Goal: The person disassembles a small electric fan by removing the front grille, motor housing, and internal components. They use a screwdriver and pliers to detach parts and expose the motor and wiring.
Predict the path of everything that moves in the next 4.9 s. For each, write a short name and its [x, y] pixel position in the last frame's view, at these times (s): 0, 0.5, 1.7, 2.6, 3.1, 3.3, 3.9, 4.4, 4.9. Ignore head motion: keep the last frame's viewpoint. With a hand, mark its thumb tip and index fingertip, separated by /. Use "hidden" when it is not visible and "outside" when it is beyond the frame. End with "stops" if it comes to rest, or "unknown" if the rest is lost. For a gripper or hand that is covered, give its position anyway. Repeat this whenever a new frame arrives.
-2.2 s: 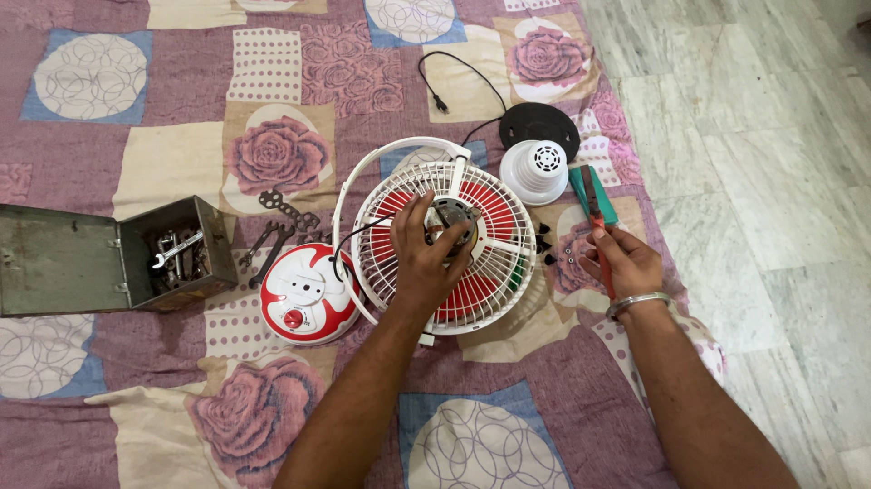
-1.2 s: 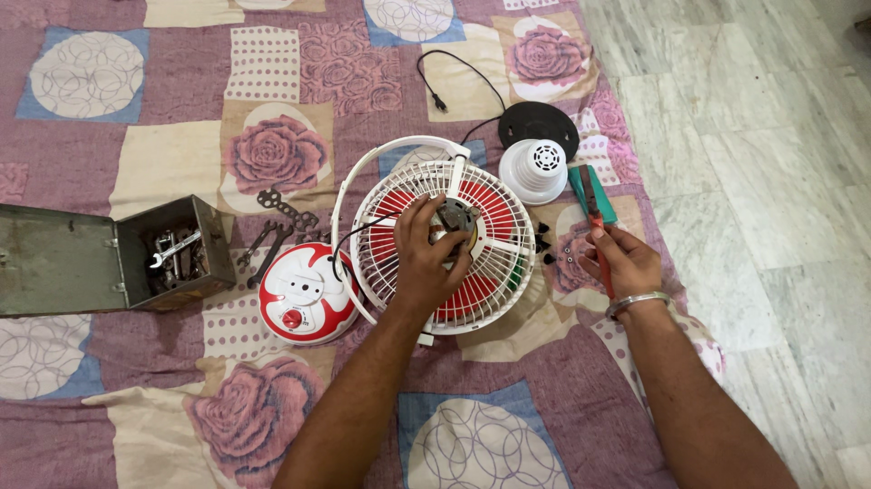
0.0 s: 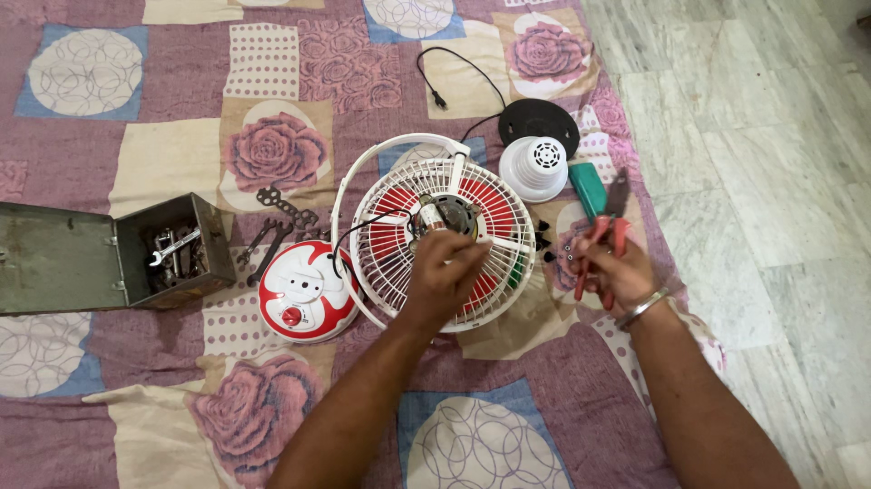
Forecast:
white and red caged fan with exposed motor: [442, 240] [442, 240] [441, 238] [441, 241] [424, 244] [436, 242] stops
red-handled pliers: [608, 231] [548, 252] [609, 224] [599, 227] stops
left hand: [491, 256]/[489, 250] [517, 293]/[527, 276] [470, 258]/[427, 193] [469, 252]/[416, 182] [435, 263]/[417, 181] [439, 268]/[433, 184] [445, 272]/[429, 182] [459, 271]/[408, 196] [455, 261]/[411, 189]
right hand: [582, 243]/[588, 243] [531, 284]/[532, 269] [597, 243]/[615, 234] [588, 234]/[586, 233] [588, 234]/[587, 231] [591, 235]/[589, 229] [589, 235]/[588, 232] stops

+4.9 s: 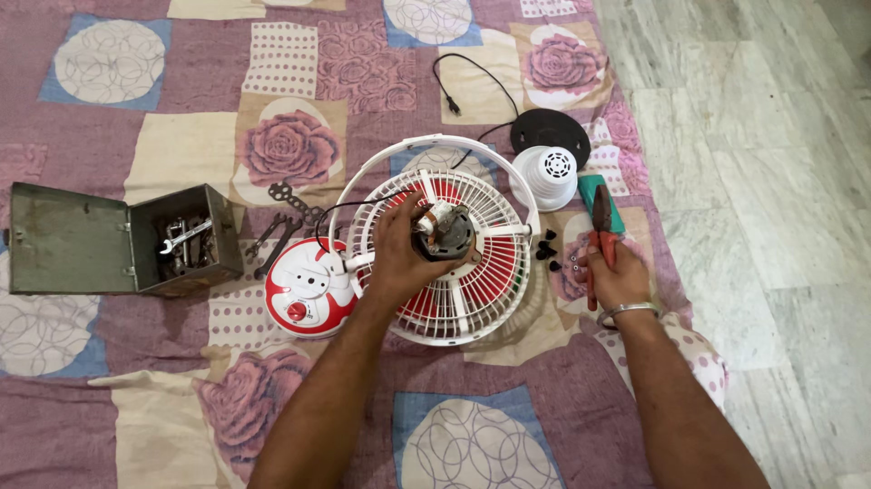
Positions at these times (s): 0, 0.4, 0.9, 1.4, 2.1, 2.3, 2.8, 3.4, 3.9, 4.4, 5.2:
red-handled pliers: [602, 240] [597, 241] [542, 286] [539, 312] [554, 292] [564, 276] [541, 217] [498, 213] [499, 206] stops
left hand: [461, 267]/[420, 194] [456, 272]/[419, 193] [486, 268]/[484, 240] [503, 298]/[518, 279] [521, 312]/[517, 292] [510, 297]/[494, 258] [445, 239]/[433, 205] [477, 244]/[471, 220] [478, 244]/[472, 221] [469, 271]/[425, 183] [470, 267]/[440, 202]
right hand: [593, 249]/[588, 245] [589, 250]/[585, 242] [554, 292]/[530, 281] [577, 294]/[525, 306] [543, 295]/[552, 253] [582, 272]/[591, 218] [569, 202]/[555, 159] [484, 216]/[500, 159] [460, 230]/[488, 159] [465, 221]/[505, 175] [472, 215]/[512, 170]

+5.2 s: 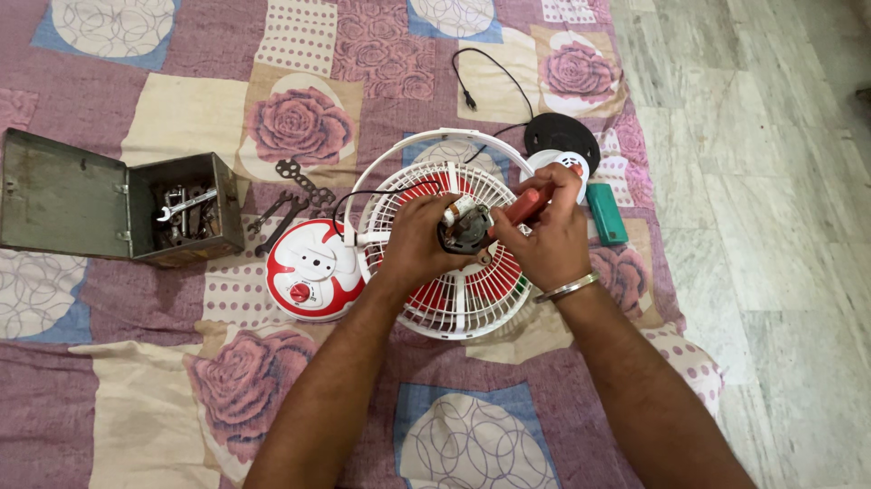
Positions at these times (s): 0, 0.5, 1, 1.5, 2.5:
left hand: [480, 264]/[457, 195] [476, 266]/[456, 196] [496, 243]/[491, 199] [501, 247]/[497, 223] [478, 272]/[455, 180]
right hand: [494, 212]/[543, 172] [519, 214]/[538, 173] [536, 219]/[528, 202] [524, 214]/[521, 195] [493, 215]/[556, 195]

